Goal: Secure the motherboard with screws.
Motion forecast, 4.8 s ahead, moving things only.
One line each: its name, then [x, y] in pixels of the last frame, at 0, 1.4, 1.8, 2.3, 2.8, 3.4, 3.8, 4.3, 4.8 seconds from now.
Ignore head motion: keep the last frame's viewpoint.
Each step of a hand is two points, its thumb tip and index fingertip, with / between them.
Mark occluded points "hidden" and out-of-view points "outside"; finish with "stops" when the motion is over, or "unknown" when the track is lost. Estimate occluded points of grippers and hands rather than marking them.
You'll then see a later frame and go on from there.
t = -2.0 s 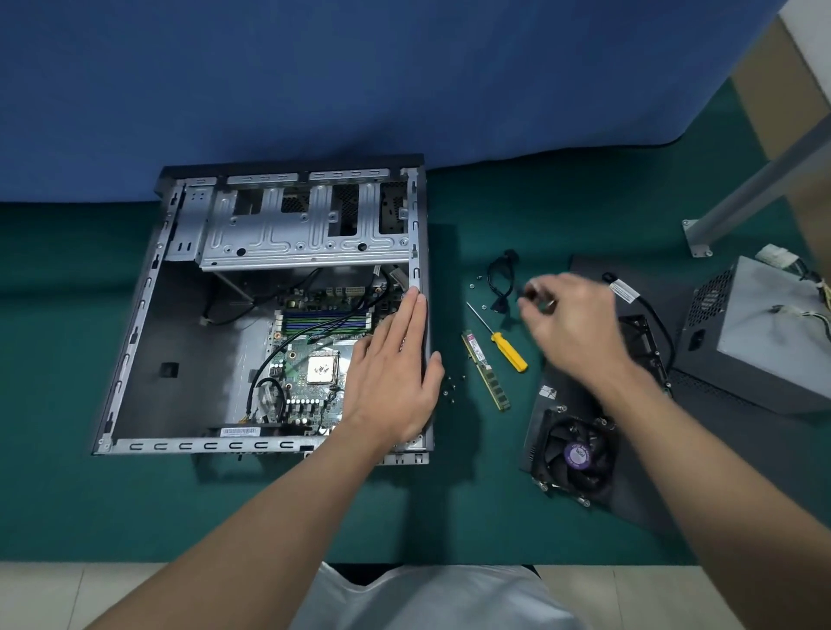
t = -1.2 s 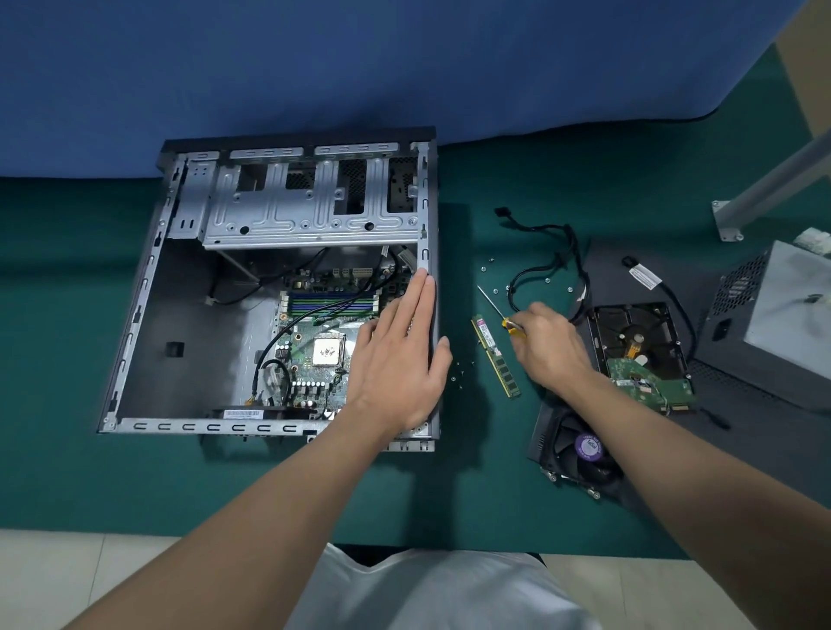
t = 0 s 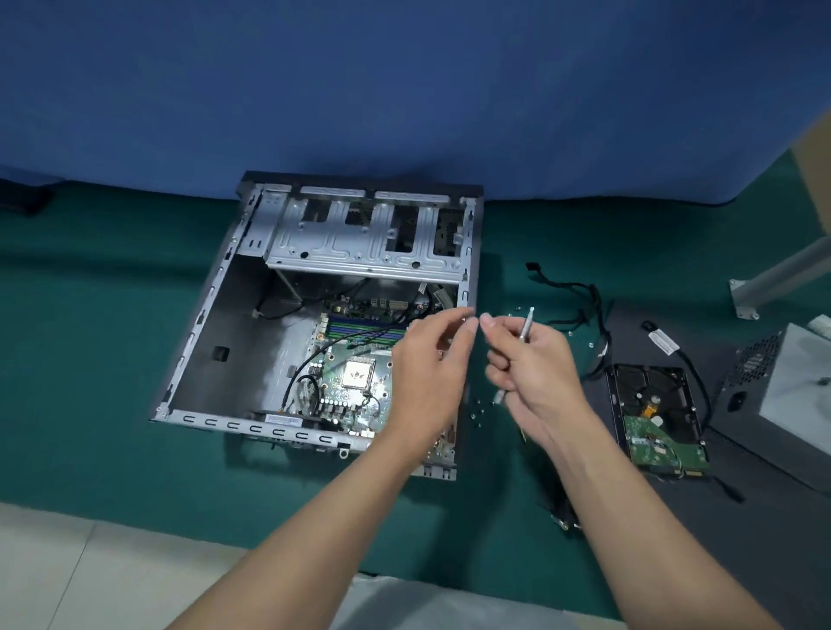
slim silver screwdriver: [518, 346] hidden hidden hidden hidden [358, 310] [355, 300] hidden hidden
left hand: [470, 323]/[476, 308] [299, 322]/[301, 316] [311, 313]/[312, 310] [318, 308]/[316, 299] [318, 307]/[323, 301] [319, 308]/[328, 298] [319, 309]/[327, 298] [324, 307]/[322, 310] [326, 312]/[324, 310]
right hand: [479, 322]/[481, 331] [344, 308]/[362, 320] [349, 311]/[363, 325] [353, 315]/[365, 325] [349, 315]/[361, 314] [353, 312]/[359, 316] [350, 303]/[358, 316] [367, 294]/[369, 296] [366, 290]/[373, 295]

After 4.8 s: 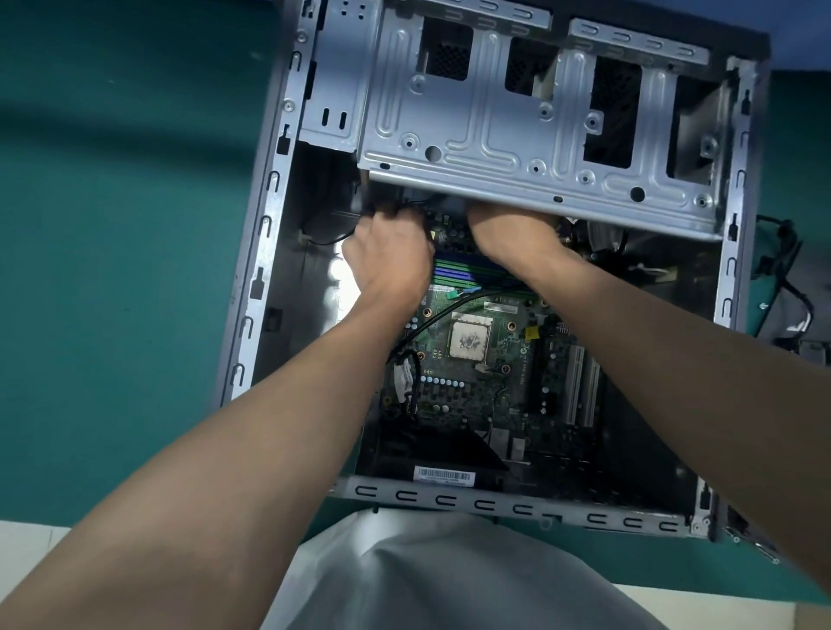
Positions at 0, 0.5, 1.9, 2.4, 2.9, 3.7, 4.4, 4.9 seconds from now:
left hand: [410, 234]/[400, 226] [407, 236]/[395, 231] [402, 234]/[400, 227] [416, 279]/[408, 260] [415, 309]/[412, 262] [417, 304]/[414, 268] stops
right hand: [489, 207]/[485, 210] [463, 205]/[454, 201] [428, 173]/[436, 205] [438, 173]/[441, 195] [412, 166]/[429, 191] [418, 173]/[429, 206] [424, 169]/[432, 200] [417, 169]/[427, 194]

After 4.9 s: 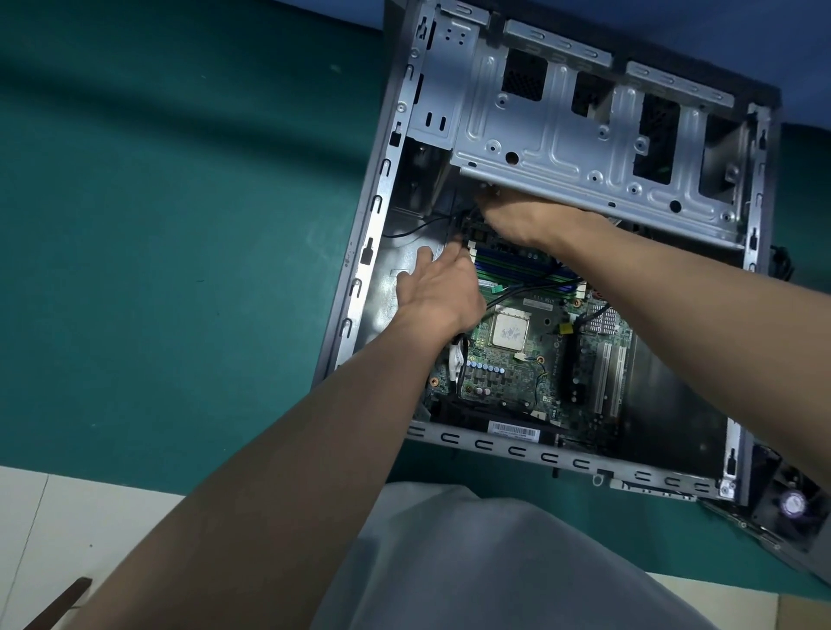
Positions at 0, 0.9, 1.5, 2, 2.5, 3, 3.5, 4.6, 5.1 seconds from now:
slim silver screwdriver: hidden hidden hidden hidden [683, 300] [733, 373] [658, 370] [689, 282] [653, 275]
small silver screw: hidden hidden hidden hidden hidden hidden hidden [645, 277] [607, 280]
left hand: [464, 293]/[463, 263] [468, 290]/[465, 269] [472, 287]/[462, 265] [471, 281]/[467, 261] [559, 269]/[537, 245] [546, 306]/[541, 288] [506, 241]/[498, 237] [653, 281]/[656, 281] [597, 287]/[605, 282]
right hand: [479, 175]/[483, 198] [483, 189]/[491, 192] [469, 183]/[466, 185] [499, 223]/[502, 245] [671, 307]/[685, 276] [715, 374]/[713, 376] [668, 385]/[656, 376] [645, 278]/[653, 276] [602, 278]/[613, 266]

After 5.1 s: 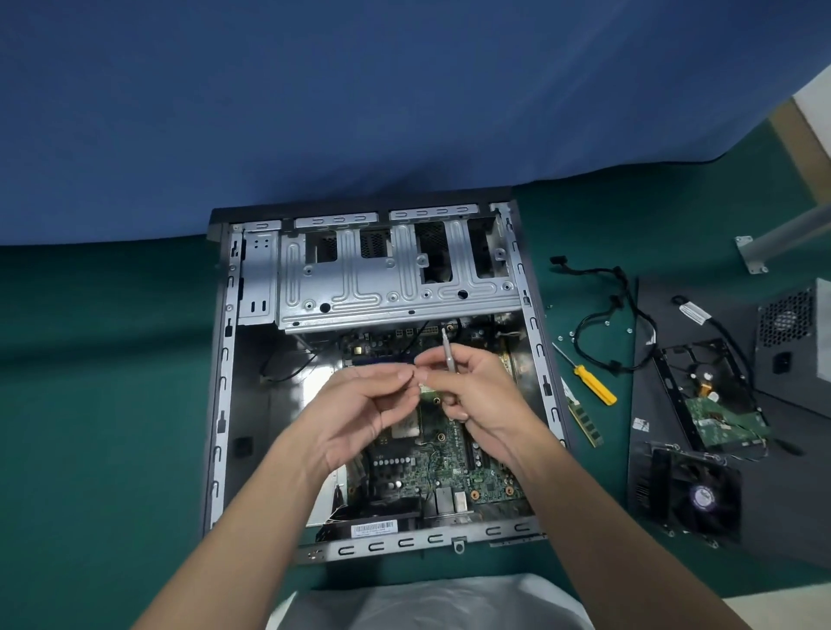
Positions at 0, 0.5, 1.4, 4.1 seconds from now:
slim silver screwdriver: [449, 359] [431, 359] [474, 355] hidden
small silver screw: [417, 374] [408, 347] hidden hidden
left hand: [409, 383]/[420, 375] [404, 341]/[409, 338] [427, 327]/[419, 330] [440, 330]/[450, 326]
right hand: [414, 373]/[415, 364] [427, 354]/[431, 360] [465, 350]/[477, 356] [464, 337]/[465, 348]

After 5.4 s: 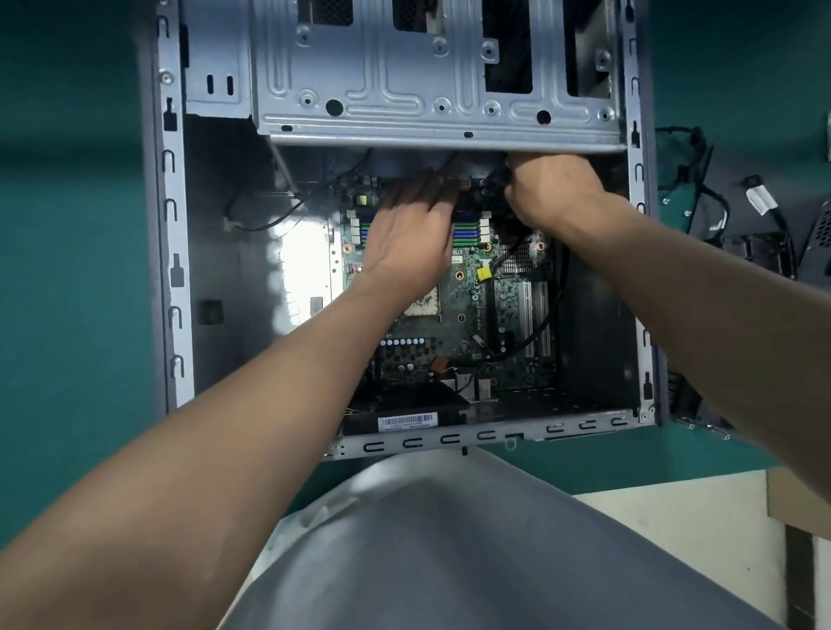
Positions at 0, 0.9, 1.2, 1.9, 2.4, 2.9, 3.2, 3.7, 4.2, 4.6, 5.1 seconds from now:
left hand: [446, 221]/[441, 208] [437, 252]/[442, 204] stops
right hand: [516, 178]/[515, 168] [507, 172]/[512, 165] [505, 164]/[507, 158] [509, 157]/[518, 164] [496, 149]/[511, 159] [503, 151]/[514, 145] [497, 152]/[507, 152] [488, 144]/[504, 144] [510, 165]/[514, 170] [504, 165]/[507, 165] [484, 158]/[494, 152]

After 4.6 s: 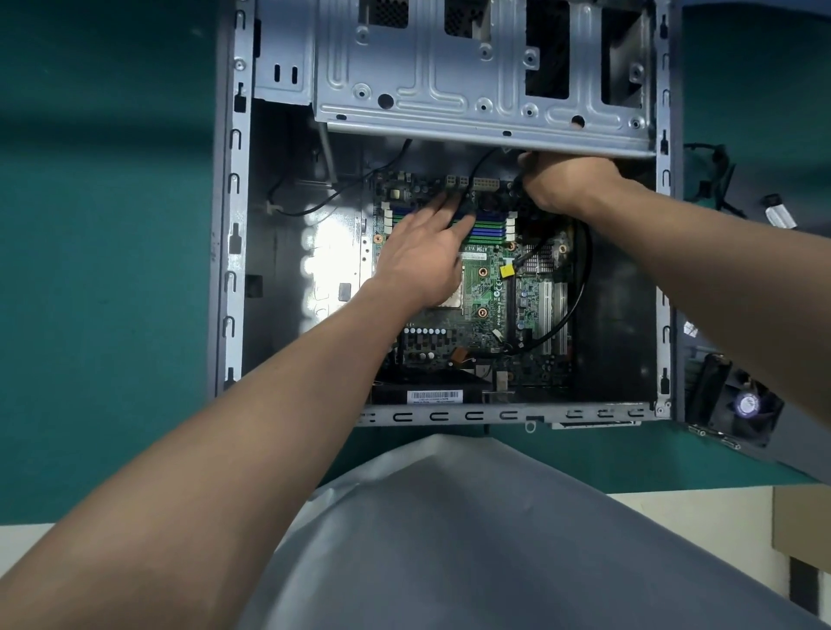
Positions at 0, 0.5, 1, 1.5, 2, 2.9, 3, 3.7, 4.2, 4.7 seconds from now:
slim silver screwdriver: hidden hidden hidden [764, 235] [615, 318] [616, 324] [612, 324] [718, 186] [521, 196] [489, 225]
small silver screw: hidden hidden hidden hidden hidden hidden hidden [665, 156] [477, 176] [373, 223]
left hand: [460, 254]/[471, 201] [460, 251]/[469, 199] [464, 266]/[476, 199] [502, 289]/[502, 226] [512, 290]/[500, 229] [503, 288]/[505, 237] [501, 288]/[506, 233] [658, 148]/[659, 183] [476, 181]/[475, 177] [365, 227]/[370, 216]
right hand: [533, 169]/[534, 170] [514, 162]/[523, 157] [536, 199]/[533, 199] [757, 250]/[754, 235] [618, 336]/[602, 329] [617, 339]/[616, 348] [619, 344]/[616, 347] [674, 173]/[668, 187] [485, 192]/[473, 174] [469, 231]/[456, 235]

